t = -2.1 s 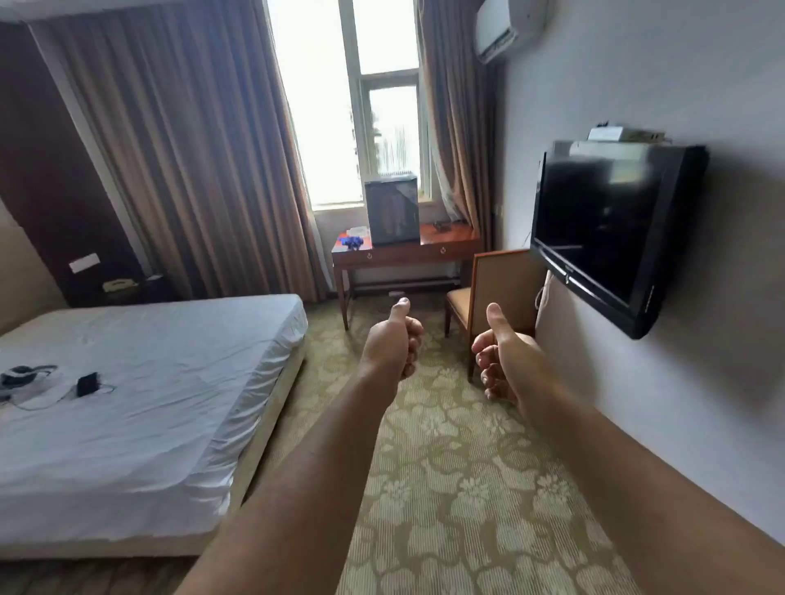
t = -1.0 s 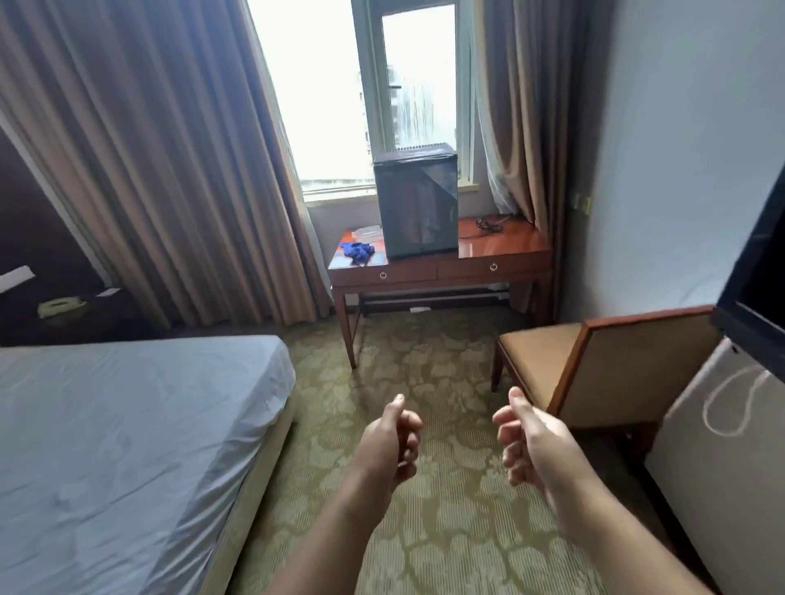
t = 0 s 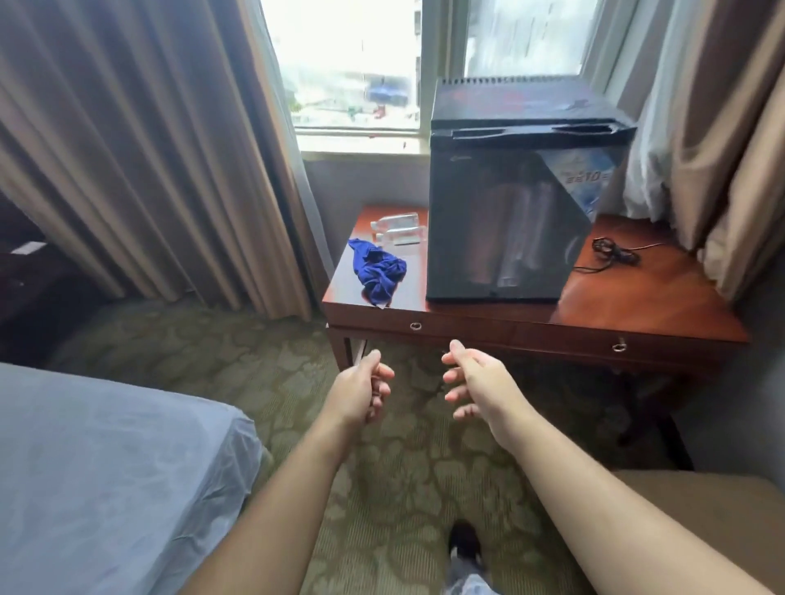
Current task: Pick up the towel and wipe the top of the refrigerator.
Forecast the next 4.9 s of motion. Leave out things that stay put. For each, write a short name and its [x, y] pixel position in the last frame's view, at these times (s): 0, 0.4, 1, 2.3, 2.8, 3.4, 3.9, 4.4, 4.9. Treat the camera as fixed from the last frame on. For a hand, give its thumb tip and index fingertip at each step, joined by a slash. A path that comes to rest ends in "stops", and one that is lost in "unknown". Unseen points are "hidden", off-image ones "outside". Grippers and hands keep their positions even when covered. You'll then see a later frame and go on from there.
blue towel: [378, 271] [378, 271] [380, 269] [397, 144] [473, 54] [578, 51] [549, 114] [566, 95] [570, 103]
left hand: [378, 348]/[391, 371] [371, 290]/[370, 293] [362, 283]/[368, 277] [359, 93]/[388, 80] outside [509, 36]/[530, 14] [524, 101]/[540, 87] [543, 81]/[553, 73] [543, 90]/[559, 82]
right hand: [447, 337]/[437, 357] [408, 258]/[407, 268] [376, 265]/[389, 263] [374, 123]/[408, 94] [418, 72]/[455, 70] [602, 74]/[610, 55] [556, 104]/[562, 95] [576, 85]/[578, 82] [584, 92]/[582, 88]

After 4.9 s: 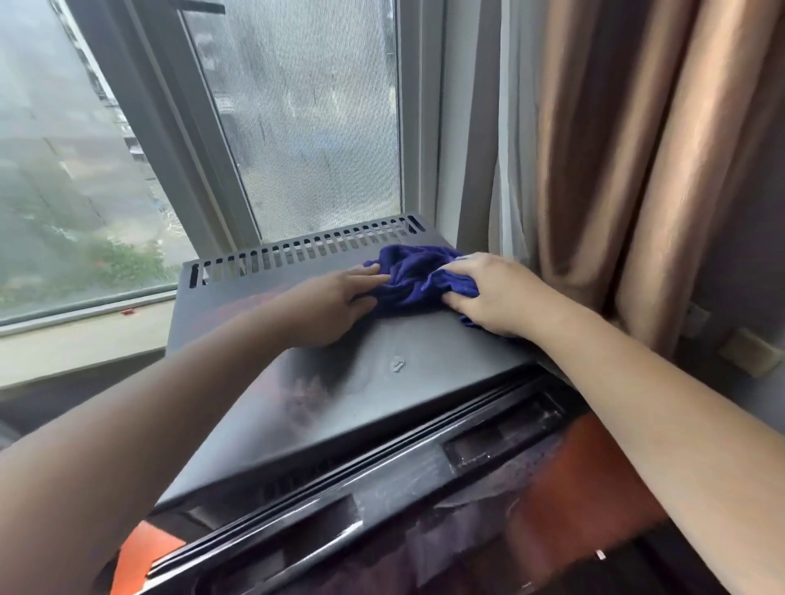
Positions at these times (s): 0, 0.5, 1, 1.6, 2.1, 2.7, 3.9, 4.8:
blue towel: [415, 277] [445, 311] [398, 243] [370, 222] [375, 270] [383, 361] [232, 325] [230, 276]
left hand: [372, 297]/[392, 271] [409, 330]/[427, 303] [365, 258]/[372, 254] [342, 237]/[348, 238] [341, 292]/[360, 279] [329, 396]/[358, 368] [184, 344]/[211, 328] [194, 293]/[206, 295]
right hand: [442, 296]/[432, 280] [462, 325]/[453, 295] [413, 256]/[412, 250] [387, 231]/[391, 236] [398, 288]/[388, 279] [409, 386]/[388, 356] [243, 332]/[239, 305] [252, 286]/[246, 285]

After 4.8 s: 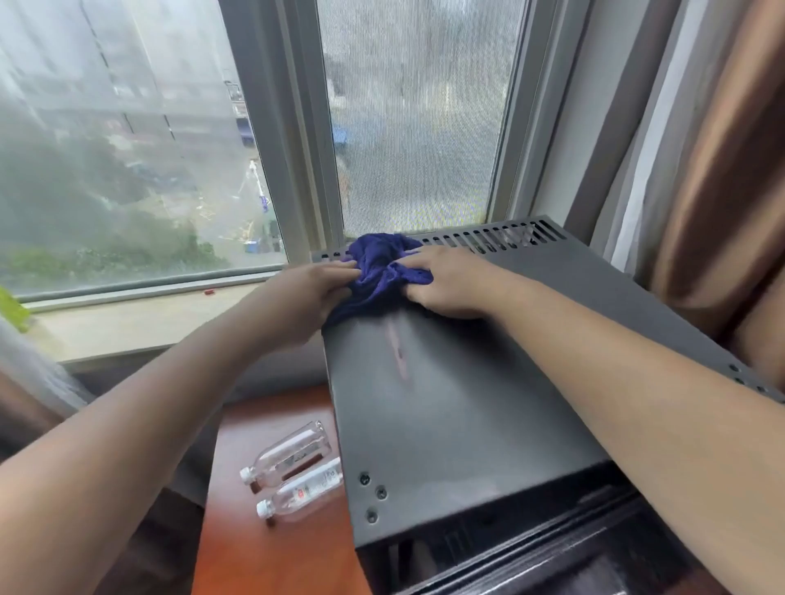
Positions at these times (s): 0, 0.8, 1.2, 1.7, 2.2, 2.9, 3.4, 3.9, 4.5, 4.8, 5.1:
blue towel: [378, 272] [362, 351] [441, 308] [642, 331] [657, 357] [341, 469] [570, 340] [614, 281] [397, 260] [379, 307] [432, 399]
left hand: [342, 287]/[346, 290] [311, 339]/[329, 310] [428, 308]/[422, 271] [636, 349]/[645, 297] [619, 379]/[644, 346] [292, 468]/[331, 440] [536, 335]/[563, 306] [578, 271]/[585, 269] [372, 268]/[388, 254] [353, 320]/[370, 296] [403, 427]/[415, 383]
right hand: [403, 285]/[390, 283] [409, 402]/[383, 375] [464, 338]/[434, 320] [698, 363]/[657, 329] [693, 397]/[652, 355] [363, 532]/[331, 449] [604, 368]/[571, 316] [626, 294]/[606, 261] [409, 275]/[396, 268] [403, 321]/[380, 309] [472, 425]/[441, 400]

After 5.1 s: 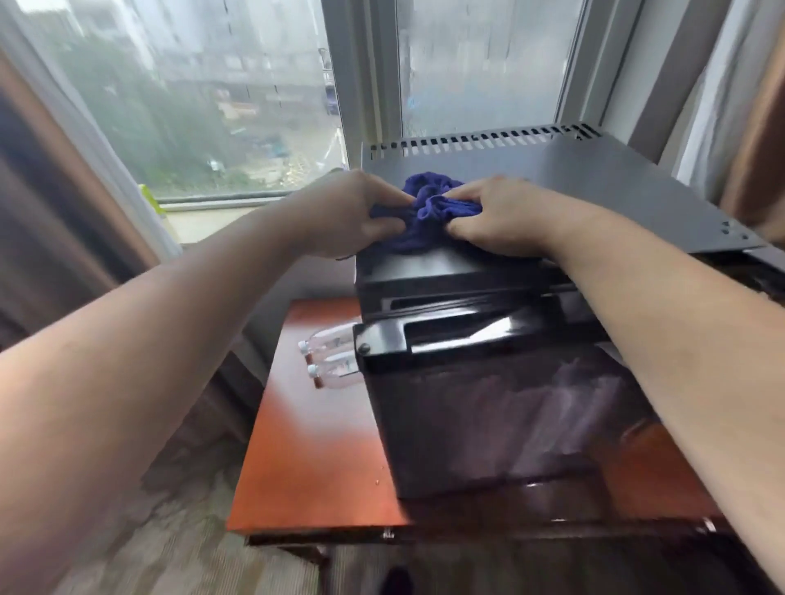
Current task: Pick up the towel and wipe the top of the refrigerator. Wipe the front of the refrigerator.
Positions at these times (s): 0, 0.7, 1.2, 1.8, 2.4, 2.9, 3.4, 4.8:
blue towel: [426, 210] [508, 201] [525, 132] [559, 137] [709, 246] [578, 281] [387, 299] [600, 392]
left hand: [401, 227]/[417, 205] [481, 210]/[494, 197] [508, 136]/[509, 143] [542, 143]/[543, 152] [665, 263]/[676, 262] [538, 301]/[554, 277] [348, 320]/[373, 288] [536, 444]/[571, 409]
right hand: [451, 223]/[434, 215] [526, 217]/[516, 225] [540, 138]/[540, 147] [576, 153]/[578, 160] [724, 289]/[711, 253] [601, 315]/[597, 286] [407, 345]/[411, 297] [631, 450]/[605, 402]

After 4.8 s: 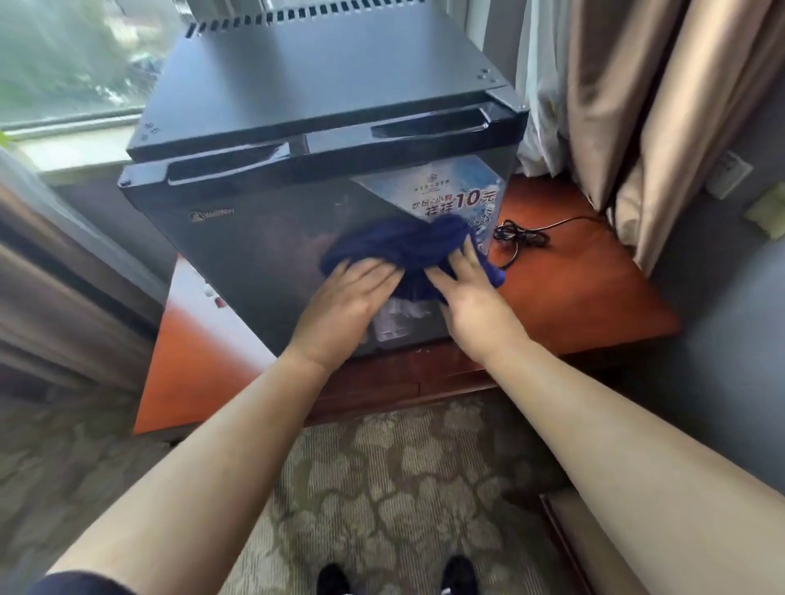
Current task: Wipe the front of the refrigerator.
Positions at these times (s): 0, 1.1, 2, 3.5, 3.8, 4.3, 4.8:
blue towel: [415, 253] [344, 292] [480, 285] [259, 247] [262, 233] [345, 295] [476, 269]
left hand: [362, 303]/[388, 269] [313, 316]/[335, 303] [449, 323]/[468, 308] [217, 266]/[248, 255] [228, 261]/[248, 248] [312, 324]/[338, 306] [442, 304]/[464, 281]
right hand: [443, 298]/[423, 263] [370, 324]/[358, 297] [498, 311]/[484, 297] [275, 264]/[276, 265] [274, 255]/[280, 255] [360, 315]/[356, 306] [487, 284]/[482, 272]

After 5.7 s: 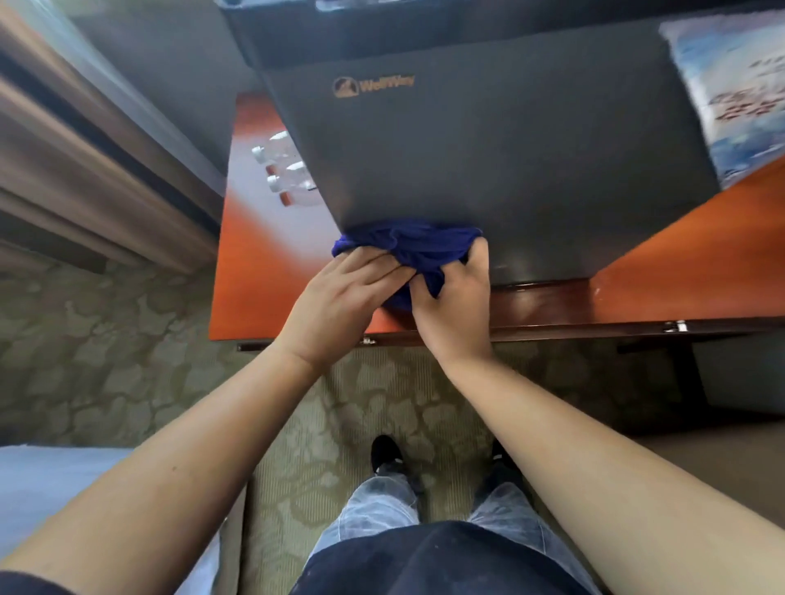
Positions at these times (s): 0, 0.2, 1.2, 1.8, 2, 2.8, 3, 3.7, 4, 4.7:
blue towel: [415, 250] [411, 257] [631, 254] [418, 287] [414, 293] [590, 289] [527, 295] [393, 311] [462, 304] [575, 289]
left hand: [372, 279]/[403, 264] [369, 282]/[396, 269] [591, 291]/[619, 268] [407, 309]/[417, 296] [406, 290]/[404, 299] [570, 265]/[579, 280] [512, 279]/[523, 286] [384, 304]/[390, 306] [453, 298]/[459, 306] [554, 293]/[555, 303]
right hand: [424, 275]/[420, 261] [417, 281]/[412, 268] [643, 274]/[640, 266] [429, 299]/[435, 309] [419, 300]/[423, 309] [602, 272]/[600, 272] [538, 280]/[535, 281] [401, 304]/[401, 307] [471, 303]/[469, 296] [581, 288]/[575, 278]

